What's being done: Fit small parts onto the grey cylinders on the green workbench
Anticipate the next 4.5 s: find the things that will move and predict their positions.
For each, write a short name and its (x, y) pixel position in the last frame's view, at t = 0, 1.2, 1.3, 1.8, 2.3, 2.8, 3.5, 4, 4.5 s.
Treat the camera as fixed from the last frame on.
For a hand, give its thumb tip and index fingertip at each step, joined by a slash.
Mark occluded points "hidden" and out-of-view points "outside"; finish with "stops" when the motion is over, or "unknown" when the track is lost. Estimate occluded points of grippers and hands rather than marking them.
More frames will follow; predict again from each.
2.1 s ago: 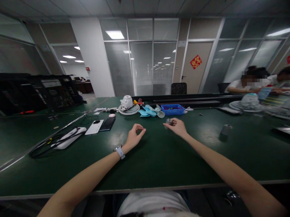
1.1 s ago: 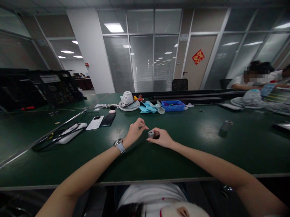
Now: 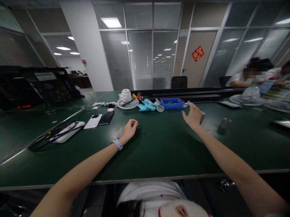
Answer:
grey metal cylinder: (202, 118) (202, 118) (202, 118) (202, 118) (202, 115) (202, 116) (163, 120) (152, 131) (151, 131)
left hand: (137, 122)/(137, 122) (139, 124)/(138, 123) (139, 124)/(138, 123) (139, 124)/(138, 123) (139, 124)/(138, 123) (139, 125)/(138, 123) (141, 123)/(140, 122) (151, 129)/(149, 124) (150, 123)/(142, 119)
right hand: (183, 112)/(188, 104) (205, 112)/(201, 109) (205, 111)/(201, 108) (204, 112)/(200, 109) (198, 115)/(204, 112) (198, 116)/(200, 116) (160, 122)/(161, 118) (148, 136)/(148, 130) (148, 136)/(148, 130)

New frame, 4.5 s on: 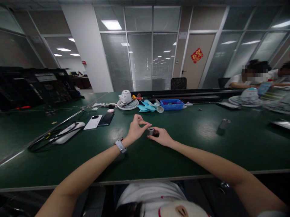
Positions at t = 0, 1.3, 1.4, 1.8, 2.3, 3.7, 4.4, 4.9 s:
grey metal cylinder: (151, 132) (193, 117) stops
left hand: (150, 124)/(143, 120) (139, 124)/(134, 123) (139, 124)/(134, 123) (139, 124)/(135, 124) stops
right hand: (148, 137)/(148, 131) (158, 126)/(155, 118) (148, 137)/(142, 132) (158, 127)/(152, 127) (195, 111)/(192, 109) (194, 114)/(193, 113) (188, 117)/(192, 117) (190, 116)/(192, 117)

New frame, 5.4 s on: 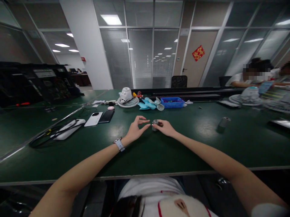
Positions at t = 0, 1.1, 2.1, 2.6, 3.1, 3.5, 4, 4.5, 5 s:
grey metal cylinder: (155, 125) (152, 129) (194, 114) stops
left hand: (149, 125)/(146, 120) (143, 130)/(142, 131) (132, 121)/(134, 119) (133, 122)/(135, 121) stops
right hand: (153, 125)/(152, 123) (149, 132)/(149, 130) (146, 134)/(140, 130) (180, 111)/(175, 108) (196, 110)/(193, 108) (195, 110)/(194, 107) (193, 112)/(192, 110) (191, 112)/(197, 114) (189, 113)/(195, 114)

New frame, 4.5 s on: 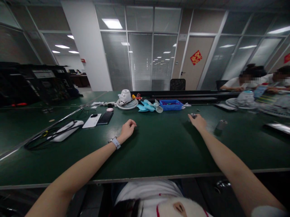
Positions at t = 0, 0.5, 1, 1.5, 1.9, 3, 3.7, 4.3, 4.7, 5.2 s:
grey metal cylinder: (193, 116) (192, 116) (148, 131) (147, 133) (148, 132) (190, 118) stops
left hand: (133, 125)/(135, 124) (134, 124)/(135, 123) (147, 127)/(147, 123) (146, 129)/(145, 129) (143, 130)/(143, 127) (134, 124)/(134, 123) stops
right hand: (189, 115)/(195, 116) (188, 116)/(193, 117) (144, 134)/(147, 131) (143, 136)/(146, 132) (144, 137)/(146, 132) (144, 140)/(138, 135) (190, 113)/(186, 112) (192, 114)/(187, 113) (190, 114)/(187, 112) (189, 114)/(190, 114)

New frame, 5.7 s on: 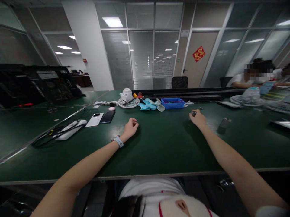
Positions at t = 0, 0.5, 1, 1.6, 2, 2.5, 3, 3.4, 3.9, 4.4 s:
grey metal cylinder: (193, 115) (193, 114) (152, 128) (151, 130) (151, 130) (178, 112) (189, 114) (197, 115) stops
left hand: (138, 124)/(137, 122) (138, 124)/(137, 122) (138, 122)/(137, 122) (151, 127)/(152, 125) (145, 122)/(144, 121) (143, 124)/(141, 120) (133, 120)/(133, 119) (132, 123)/(133, 120) stops
right hand: (190, 114)/(193, 112) (190, 114)/(193, 111) (150, 132)/(149, 120) (149, 135)/(148, 120) (149, 135)/(151, 117) (174, 113)/(182, 103) (187, 112)/(197, 103) (146, 139)/(140, 137) (149, 134)/(144, 132) (185, 110)/(181, 108)

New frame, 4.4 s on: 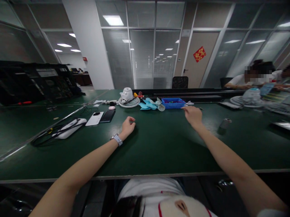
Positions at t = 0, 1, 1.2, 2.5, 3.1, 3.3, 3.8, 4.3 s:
grey metal cylinder: (197, 116) (197, 116) (197, 116) (200, 115) (171, 116) (153, 126) (150, 131) (154, 127)
left hand: (134, 124)/(134, 121) (134, 121)/(135, 121) (135, 120)/(135, 121) (134, 123)/(136, 128) (139, 122)/(142, 124) (147, 124)/(148, 121) (150, 125)/(147, 122) (145, 128)/(142, 125)
right hand: (186, 110)/(182, 109) (201, 111)/(197, 110) (200, 112)/(196, 111) (195, 113)/(202, 109) (168, 119)/(171, 115) (150, 131)/(152, 125) (147, 138)/(149, 131) (151, 131)/(153, 124)

